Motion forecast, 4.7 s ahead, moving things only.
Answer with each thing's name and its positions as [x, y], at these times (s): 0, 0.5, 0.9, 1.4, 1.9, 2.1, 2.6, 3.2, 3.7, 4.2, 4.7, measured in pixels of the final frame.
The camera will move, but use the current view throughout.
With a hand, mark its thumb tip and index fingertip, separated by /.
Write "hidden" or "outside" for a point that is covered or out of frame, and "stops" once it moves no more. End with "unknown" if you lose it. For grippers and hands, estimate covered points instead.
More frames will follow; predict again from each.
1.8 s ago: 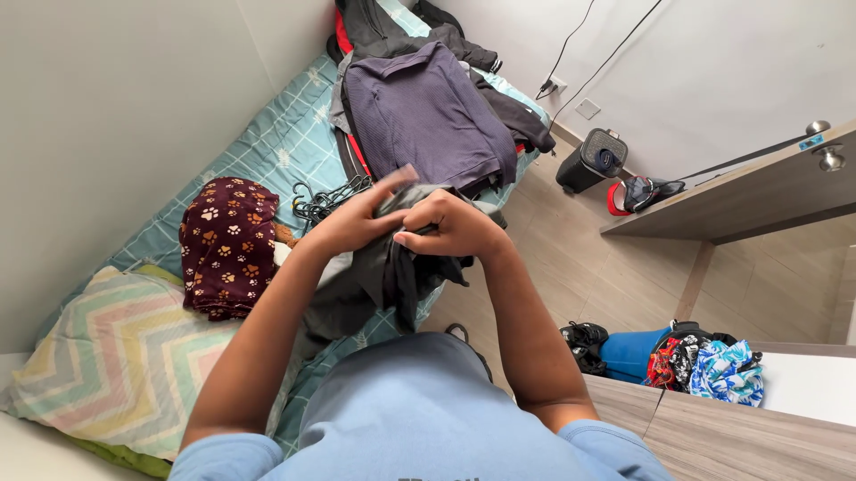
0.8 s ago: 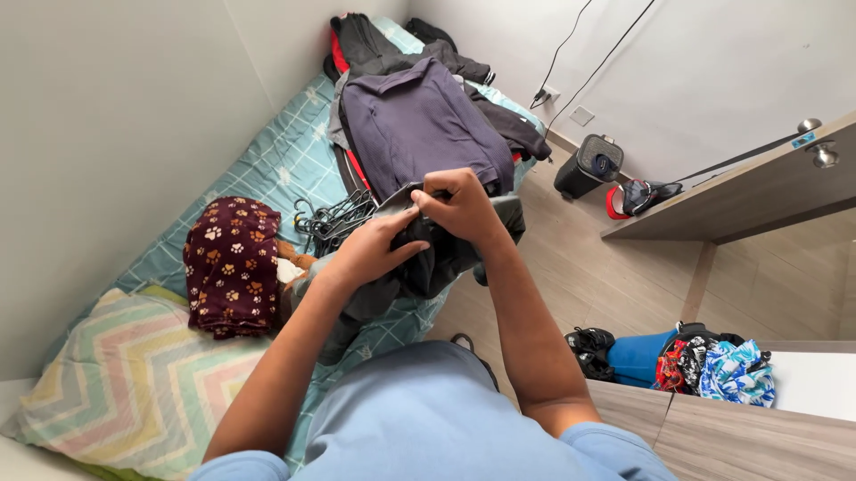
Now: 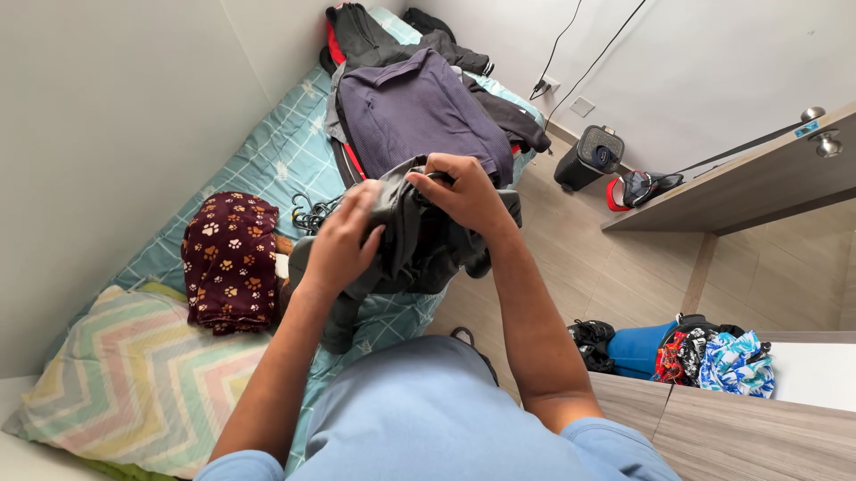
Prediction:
dark gray hooded jacket: [412, 240] [407, 245] [408, 254] [397, 233] [409, 236] [409, 239] [403, 247] [410, 239] [400, 231] [412, 222] [411, 240]
black plastic hanger: [431, 175] [424, 180] [419, 191] [382, 156] [398, 191] [404, 188] [391, 167] [411, 188] [394, 158] [392, 179] [409, 173]
left hand: [379, 225]/[375, 186] [394, 226]/[381, 205] [400, 226]/[387, 222] [368, 203]/[352, 205] [393, 233]/[379, 228] [389, 228]/[375, 225] [376, 214]/[368, 213] [392, 225]/[381, 221] [379, 200]/[376, 197] [388, 223]/[387, 219] [386, 213]/[380, 212]
right hand: [410, 178]/[432, 186] [398, 179]/[421, 189] [393, 190]/[416, 193] [426, 204]/[425, 175] [432, 164]/[432, 158] [431, 164]/[431, 146] [438, 226]/[441, 205] [435, 180]/[437, 134] [438, 211]/[444, 177] [452, 169]/[448, 156] [452, 149]/[460, 149]

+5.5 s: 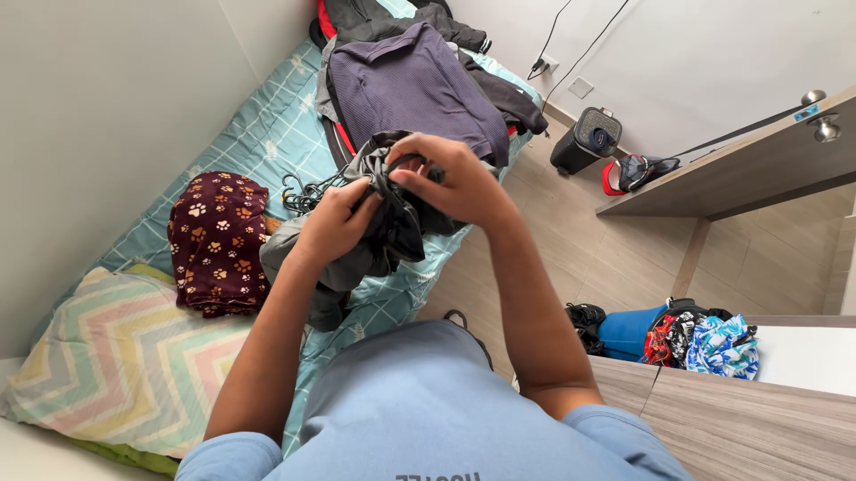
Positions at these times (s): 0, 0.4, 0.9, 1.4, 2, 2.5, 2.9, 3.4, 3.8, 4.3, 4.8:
dark gray hooded jacket: [381, 230] [379, 228] [368, 228] [394, 216] [386, 223] [403, 231] [433, 239] [451, 230] [453, 221] [443, 212] [416, 234]
black plastic hanger: [405, 163] [398, 165] [404, 166] [421, 148] [420, 151] [425, 163] [444, 167] [462, 177] [443, 159] [424, 158] [403, 168]
left hand: [379, 197]/[373, 197] [362, 181]/[368, 184] [339, 174]/[348, 178] [392, 209]/[363, 211] [345, 201]/[343, 214] [389, 197]/[378, 211] [440, 201]/[411, 190] [444, 222]/[406, 198] [444, 215]/[413, 220] [430, 220]/[401, 227] [407, 226]/[380, 217]
right hand: [390, 178]/[392, 159] [381, 168]/[410, 171] [390, 167]/[414, 167] [388, 148]/[425, 153] [391, 153]/[423, 159] [397, 170]/[429, 165] [435, 174]/[444, 167] [453, 184]/[462, 177] [508, 134]/[504, 131] [470, 130]/[485, 131] [451, 197]/[439, 193]

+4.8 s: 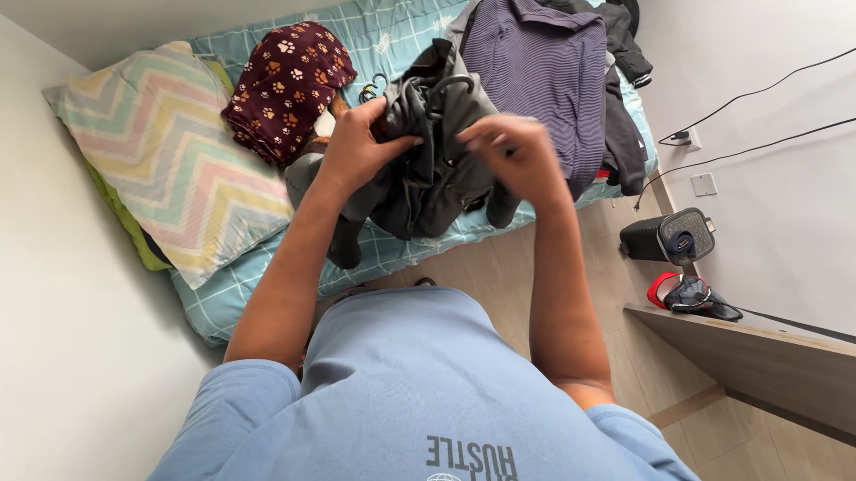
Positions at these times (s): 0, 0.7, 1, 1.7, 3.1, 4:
dark gray hooded jacket: [421, 158] [415, 163] [415, 156] [393, 130] [412, 135] [408, 138]
black plastic hanger: [452, 88] [428, 57] [433, 51] [446, 17] [418, 21] [417, 21]
left hand: [418, 143]/[402, 119] [410, 123]/[375, 101] [382, 107]/[368, 93] [426, 140]/[432, 109] [392, 104]/[378, 103] [391, 81]/[364, 118]
right hand: [474, 146]/[466, 132] [446, 125]/[455, 100] [445, 120]/[457, 94] [453, 94]/[467, 77] [407, 156]/[447, 120] [447, 137]/[454, 133]

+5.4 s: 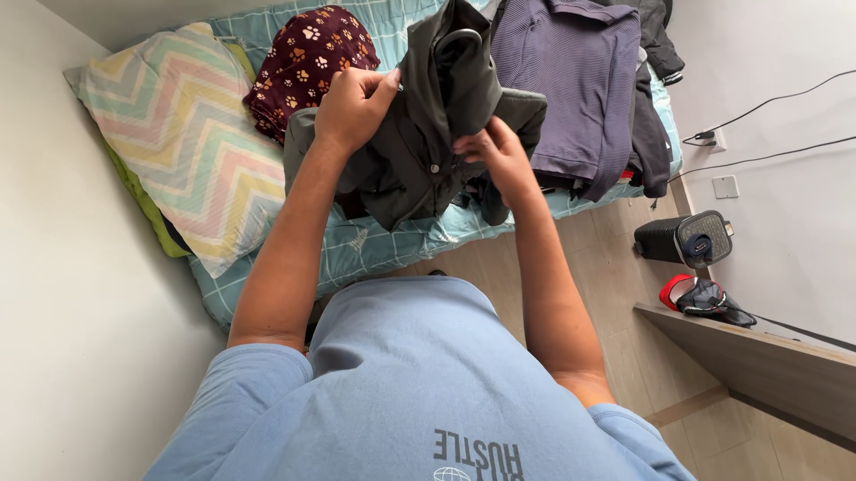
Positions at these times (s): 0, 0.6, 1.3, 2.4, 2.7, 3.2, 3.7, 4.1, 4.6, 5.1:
dark gray hooded jacket: [421, 134] [432, 144] [439, 160] [423, 162] [457, 144] [511, 103] [461, 160] [444, 146] [396, 131] [389, 138]
black plastic hanger: [457, 40] [462, 67] [472, 81] [489, 82] [574, 68] [654, 30] [475, 114] [460, 63] [393, 31] hidden
left hand: [397, 72]/[382, 98] [416, 95]/[390, 117] [453, 117]/[437, 95] [476, 129]/[454, 84] [420, 105]/[356, 41] [366, 157]/[317, 145] [427, 155]/[415, 147] [412, 140]/[398, 144] [378, 122]/[362, 128] [359, 142]/[342, 127]
right hand: [475, 128]/[465, 124] [504, 101]/[516, 68] [469, 133]/[482, 109] [485, 147]/[483, 133] [544, 131]/[548, 111] [594, 102]/[599, 86] [501, 158]/[500, 149] [495, 138]/[493, 85] [466, 91]/[467, 51] [411, 87]/[415, 70]

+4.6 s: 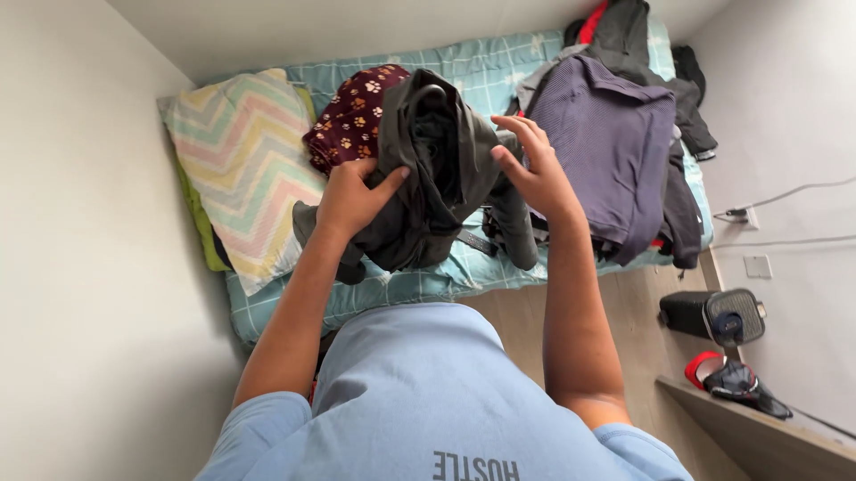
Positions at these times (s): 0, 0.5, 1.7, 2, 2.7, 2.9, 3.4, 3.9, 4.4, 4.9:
dark gray hooded jacket: [421, 180] [414, 186] [410, 101] [420, 113] [432, 129] [442, 142] [443, 135] [451, 152] [471, 135] [445, 125]
black plastic hanger: [431, 96] hidden [478, 4] [503, 4] hidden hidden hidden hidden hidden hidden
left hand: [406, 171]/[391, 174] [386, 186]/[373, 171] [410, 163]/[404, 131] [443, 213]/[433, 151] [427, 148]/[403, 94] [446, 238]/[451, 206] [451, 136]/[428, 79] [375, 168]/[374, 144] [420, 248]/[431, 233] [453, 148]/[445, 108]
right hand: [490, 154]/[495, 120] [440, 144]/[446, 130] [395, 113]/[416, 82] [452, 73]/[452, 65] [450, 92]/[452, 77] [493, 79]/[511, 71] [469, 93]/[468, 83] [510, 93]/[504, 84] [507, 82]/[518, 76] [475, 110]/[470, 105]

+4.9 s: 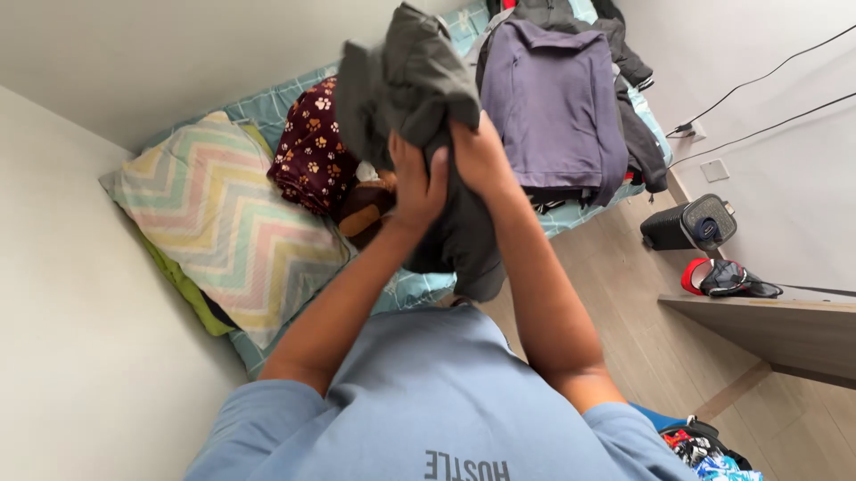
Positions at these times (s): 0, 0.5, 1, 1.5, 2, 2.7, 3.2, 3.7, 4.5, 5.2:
dark gray hooded jacket: [428, 134] [454, 149] [445, 134] [435, 162] [429, 131] [438, 180] [456, 147] [472, 154] [509, 174] [519, 205]
black plastic hanger: hidden hidden hidden hidden [590, 17] hidden hidden hidden [547, 138] [555, 156]
left hand: [443, 154]/[423, 116] [409, 199]/[392, 180] [432, 211]/[419, 183] [391, 138]/[348, 102] [392, 219]/[386, 203] [425, 173]/[417, 167] [371, 165]/[363, 165] [404, 170]/[401, 151] [438, 104]/[447, 95] [466, 139]/[430, 67]
right hand: [455, 110]/[446, 106] [518, 85]/[509, 74] [512, 129]/[494, 111] [472, 135]/[460, 124] [539, 117]/[537, 82] [479, 189]/[468, 191] [535, 113]/[535, 89] [521, 169]/[515, 152] [552, 188]/[555, 193] [567, 203]/[564, 191]

